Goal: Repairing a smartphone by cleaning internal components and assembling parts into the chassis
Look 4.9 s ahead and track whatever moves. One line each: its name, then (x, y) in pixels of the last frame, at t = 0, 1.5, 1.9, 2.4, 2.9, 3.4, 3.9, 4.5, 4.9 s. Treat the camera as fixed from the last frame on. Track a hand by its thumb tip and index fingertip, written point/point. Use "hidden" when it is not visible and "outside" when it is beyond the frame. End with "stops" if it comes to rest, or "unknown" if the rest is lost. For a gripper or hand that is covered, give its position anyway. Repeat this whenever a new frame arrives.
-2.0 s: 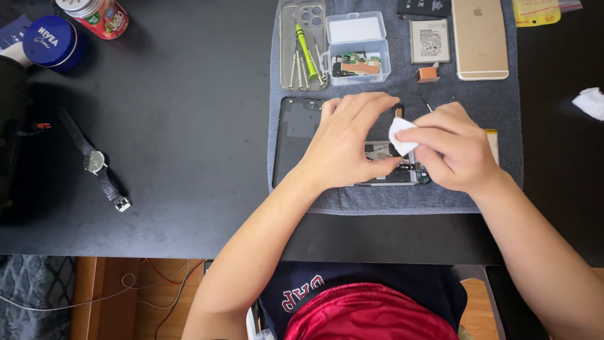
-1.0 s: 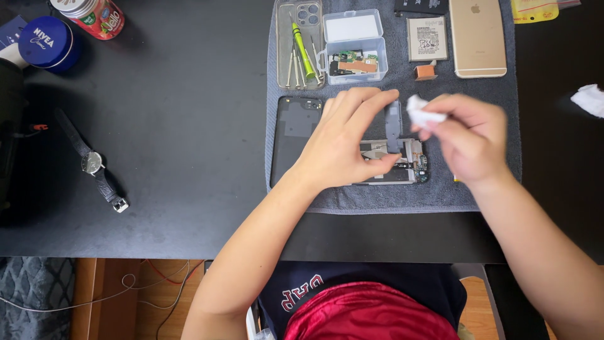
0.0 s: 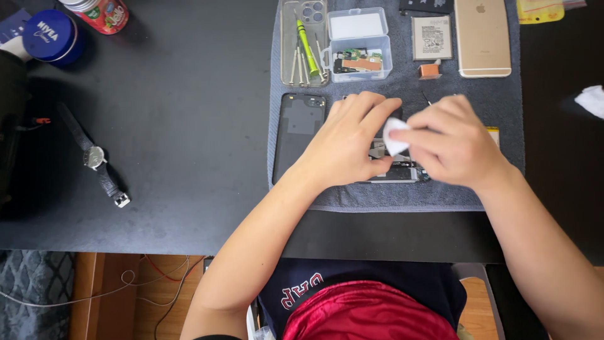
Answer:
white cotton pad: (394, 136) (402, 137) (397, 150) (436, 107) (424, 111) (418, 130) (418, 126) (412, 132) (430, 133)
small black plastic speaker cover: (397, 114) (393, 153) (398, 127) (398, 132) (402, 133) (407, 139) (405, 126) (404, 125) (403, 119)
left hand: (390, 159)/(398, 104) (390, 164)/(402, 112) (390, 164)/(400, 112) (394, 162)/(405, 105) (402, 163)/(406, 105) (409, 172)/(409, 105) (405, 162)/(405, 96) (403, 162)/(405, 98) (400, 155)/(401, 91)
right hand: (411, 134)/(394, 137) (421, 131)/(403, 137) (413, 144)/(396, 151) (445, 116)/(438, 107) (432, 119)/(428, 111) (428, 129)/(416, 132) (428, 129)/(422, 128) (420, 135)/(411, 136) (435, 138)/(432, 138)

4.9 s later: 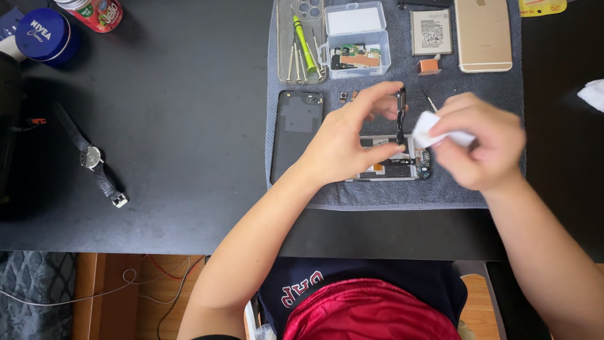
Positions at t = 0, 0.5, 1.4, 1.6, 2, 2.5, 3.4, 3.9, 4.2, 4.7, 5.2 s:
white cotton pad: (429, 130) (425, 113) (417, 124) (423, 114) (418, 121) (418, 122) (419, 116) (422, 115) (421, 115) (416, 121) (416, 120)
left hand: (399, 153)/(400, 87) (392, 148)/(406, 98) (388, 149)/(407, 104) stops
right hand: (434, 135)/(432, 135) (427, 121)/(431, 116) (420, 134)/(425, 129) (424, 125)/(428, 116) (417, 130)/(418, 127) (419, 134)/(422, 128) (419, 119)/(422, 113) (422, 119)/(426, 114) (418, 120)/(422, 117) (415, 124)/(417, 122) (416, 123)/(416, 121)

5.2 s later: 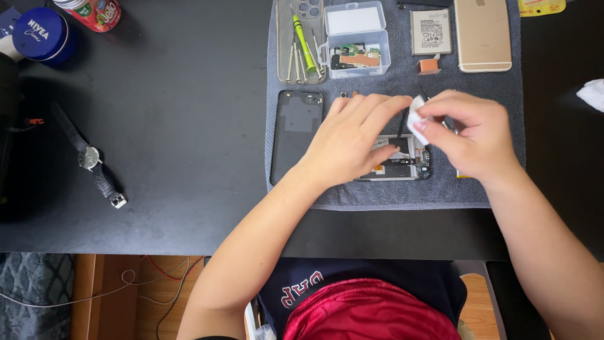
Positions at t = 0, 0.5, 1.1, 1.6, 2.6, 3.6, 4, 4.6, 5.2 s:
white cotton pad: (416, 119) (432, 112) (423, 125) (454, 87) (476, 83) stops
small black plastic speaker cover: (401, 125) (404, 129) (406, 126) (388, 111) (386, 113) (392, 127) (402, 126) (410, 132) (412, 132)
left hand: (391, 152)/(406, 104) (407, 160)/(402, 100) (407, 156)/(406, 97) (388, 138)/(382, 84) (383, 141)/(383, 89) (382, 148)/(391, 103) (398, 155)/(396, 99) (393, 133)/(404, 121) (401, 146)/(399, 151)
right hand: (417, 123)/(417, 121) (434, 116)/(436, 111) (423, 132)/(425, 128) (458, 102)/(457, 89) (489, 77)/(495, 63) (393, 135)/(397, 133) (409, 130)/(415, 136) (427, 135)/(431, 139) (412, 131)/(426, 105)

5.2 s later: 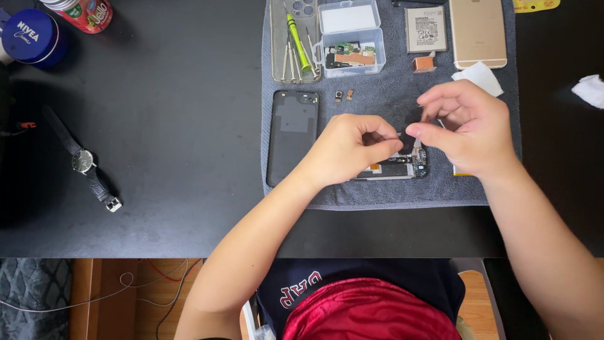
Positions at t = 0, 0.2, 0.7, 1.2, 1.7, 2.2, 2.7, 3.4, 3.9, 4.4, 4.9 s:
small black plastic speaker cover: (409, 130) (405, 131) (406, 136) (413, 134) (455, 127) (430, 134) (425, 137) (415, 180) (418, 182) (423, 155) (418, 154)
left hand: (398, 145)/(396, 150) (399, 145)/(391, 153) (402, 147)/(391, 157) (405, 151)/(400, 153) (413, 155)/(407, 149) (416, 163)/(405, 163) (390, 130)/(412, 125) (401, 161)/(415, 117) (412, 167)/(419, 124) (391, 157)/(400, 144) (387, 160)/(395, 154)
right hand: (409, 130)/(423, 103) (406, 136)/(415, 109) (414, 167)/(413, 109) (410, 161)/(427, 108) (439, 156)/(477, 101) (421, 164)/(450, 111) (438, 154)/(450, 148) (425, 213)/(398, 157) (414, 212)/(411, 153) (419, 188)/(421, 133) (415, 187)/(414, 133)

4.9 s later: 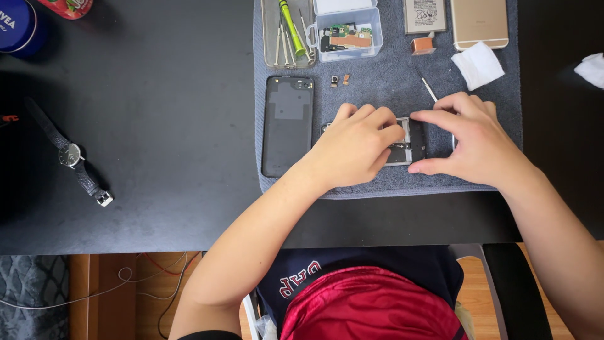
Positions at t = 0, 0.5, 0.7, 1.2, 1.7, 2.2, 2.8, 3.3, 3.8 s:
left hand: (385, 147)/(394, 141) (389, 152)/(397, 144) (391, 157)/(395, 138) (396, 174)/(412, 138) (397, 168)/(404, 145) (396, 169)/(404, 149) (406, 153)/(398, 156) (394, 166)/(404, 158) (355, 112)/(356, 108)
right hand: (414, 174)/(412, 118) (421, 170)/(421, 122) (420, 172)/(419, 126) (427, 152)/(420, 133) (422, 155)/(417, 134) (418, 158)/(419, 139) (417, 162)/(419, 137) (416, 164)/(420, 134) (412, 160)/(412, 139)

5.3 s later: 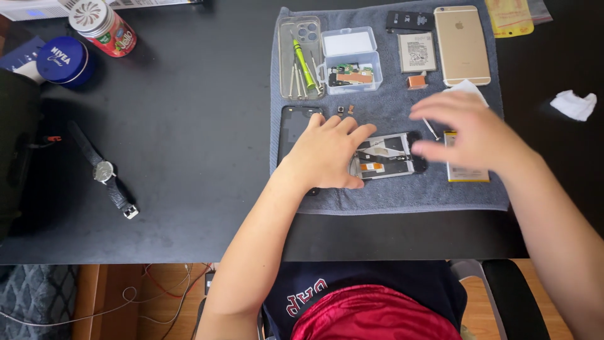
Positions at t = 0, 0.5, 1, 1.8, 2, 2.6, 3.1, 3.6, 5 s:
small black plastic speaker cover: (417, 153) (422, 183) (386, 202) stops
open smartphone chassis: (379, 157) (387, 168) (380, 165) stops
left hand: (361, 188)/(373, 127) (353, 183)/(380, 121) (344, 146)/(361, 116) (354, 141)/(353, 141) (355, 142)/(353, 141) (358, 144)/(357, 148) (354, 147)/(358, 142) (352, 147)/(356, 147) (341, 125)/(343, 123)
right hand: (416, 149)/(410, 119) (403, 155)/(396, 146) (405, 175)/(408, 176) (391, 157)/(395, 154) (389, 153)/(391, 153) (395, 153)/(392, 152) (396, 158)/(391, 149) (395, 158)/(386, 151) (414, 123)/(413, 118)

